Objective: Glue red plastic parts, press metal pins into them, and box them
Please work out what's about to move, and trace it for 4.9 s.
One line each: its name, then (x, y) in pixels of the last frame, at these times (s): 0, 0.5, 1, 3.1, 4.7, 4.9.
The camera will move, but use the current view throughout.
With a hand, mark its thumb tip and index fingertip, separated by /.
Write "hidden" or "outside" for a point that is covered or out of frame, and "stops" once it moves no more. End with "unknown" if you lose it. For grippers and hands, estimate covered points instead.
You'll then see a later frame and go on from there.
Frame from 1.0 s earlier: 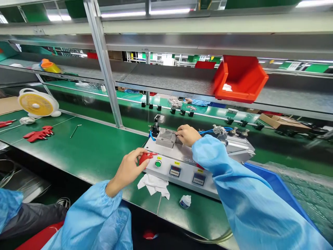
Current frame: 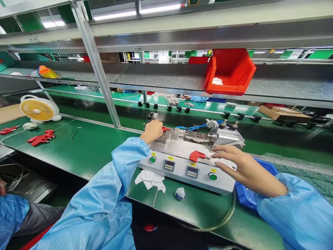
red plastic part: hidden hidden hidden hidden (246, 236) (186, 214)
left hand: (160, 129)/(159, 129) (161, 129)/(160, 132) (148, 163)/(148, 162) (153, 186)/(156, 183) (213, 231)/(214, 208) (185, 217)/(185, 212)
right hand: (215, 160)/(209, 158) (218, 164)/(212, 161) (213, 178)/(213, 177) unknown

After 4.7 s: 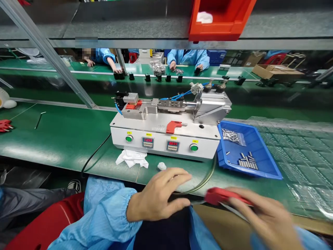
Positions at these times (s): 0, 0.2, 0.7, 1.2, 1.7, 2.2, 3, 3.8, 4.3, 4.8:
red plastic part: (133, 106) (133, 106) (133, 106) (133, 106) (133, 106) (133, 106) (133, 106) (137, 79) (175, 121) (177, 122)
red plastic part: (221, 197) (164, 184) (143, 179) (151, 180) (152, 181) (147, 176) (119, 153) (119, 154) (118, 156) (114, 161)
small white glue bottle: (162, 167) (162, 167) (165, 169) (173, 179) (176, 179) (175, 172) (172, 169) stops
left hand: (188, 197)/(192, 176) (164, 187)/(165, 181) (145, 176)/(144, 178) (151, 179)/(149, 179) (153, 181)/(151, 179) (147, 173)/(148, 168) (120, 154)/(119, 148) (120, 155)/(118, 150) (119, 157)/(117, 152) (119, 162)/(114, 156)
right hand: (227, 193)/(220, 189) (173, 176)/(171, 173) (165, 171)/(164, 167) (170, 178)/(170, 175) (172, 178)/(172, 175) (173, 176)/(174, 172) (155, 121)/(152, 121) (142, 77)/(141, 77) (179, 119)/(180, 120) (212, 121)/(212, 125)

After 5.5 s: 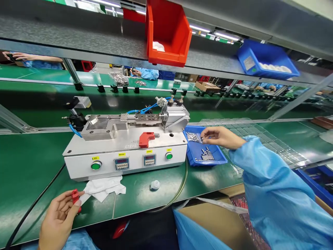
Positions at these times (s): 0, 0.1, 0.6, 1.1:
red plastic part: (76, 199) (78, 197) (85, 185) (84, 187)
small metal pin: (202, 138) (202, 134) (116, 107) (119, 111)
left hand: (83, 199)/(74, 192) (83, 198)/(74, 191) (85, 188)/(81, 180) (85, 187)/(83, 179)
right hand: (199, 140)/(200, 139) (202, 137)/(199, 131) (117, 107)/(115, 106) (122, 109)/(118, 112)

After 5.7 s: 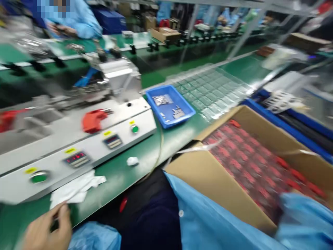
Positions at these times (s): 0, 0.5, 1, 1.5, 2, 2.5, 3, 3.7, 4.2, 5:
red plastic part: hidden hidden (138, 198) (113, 193) (118, 178) (120, 178) (121, 180) (122, 180) (122, 180) (106, 180)
small white glue bottle: (133, 162) (133, 162) (133, 162) (133, 162) (137, 149) (136, 164) (134, 166) (135, 159) (133, 162) (132, 152)

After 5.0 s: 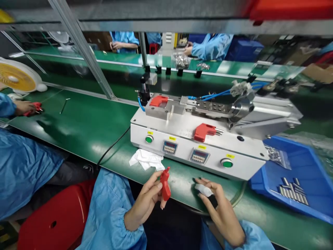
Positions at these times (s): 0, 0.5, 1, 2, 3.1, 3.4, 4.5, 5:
red plastic part: (159, 101) (159, 101) (159, 101) (159, 101) (159, 99) (173, 66) (213, 124) (213, 124)
red plastic part: (165, 185) (124, 164) (123, 162) (137, 158) (137, 158) (136, 159) (136, 134) (163, 99)
small metal pin: hidden hidden (289, 177) (179, 99) hidden hidden hidden hidden
left hand: (162, 180)/(166, 170) (130, 164)/(128, 155) (126, 162)/(124, 155) (137, 159)/(139, 150) (137, 159)/(139, 151) (136, 160)/(137, 152) (135, 136)/(137, 128) (161, 98)/(159, 97)
right hand: (200, 191)/(202, 187) (261, 194)/(253, 185) (269, 167)/(281, 175) (184, 98)/(179, 100) (169, 100)/(166, 99) (184, 76)/(182, 76) (273, 191)/(264, 189) unknown

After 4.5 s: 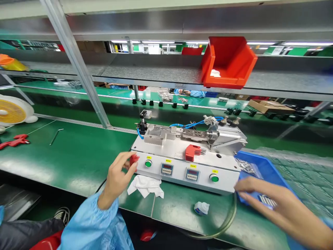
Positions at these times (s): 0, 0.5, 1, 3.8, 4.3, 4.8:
red plastic part: (134, 160) (155, 128) (158, 129) (151, 134) stops
left hand: (136, 161)/(136, 154) (154, 128)/(152, 127) (158, 131)/(153, 132) unknown

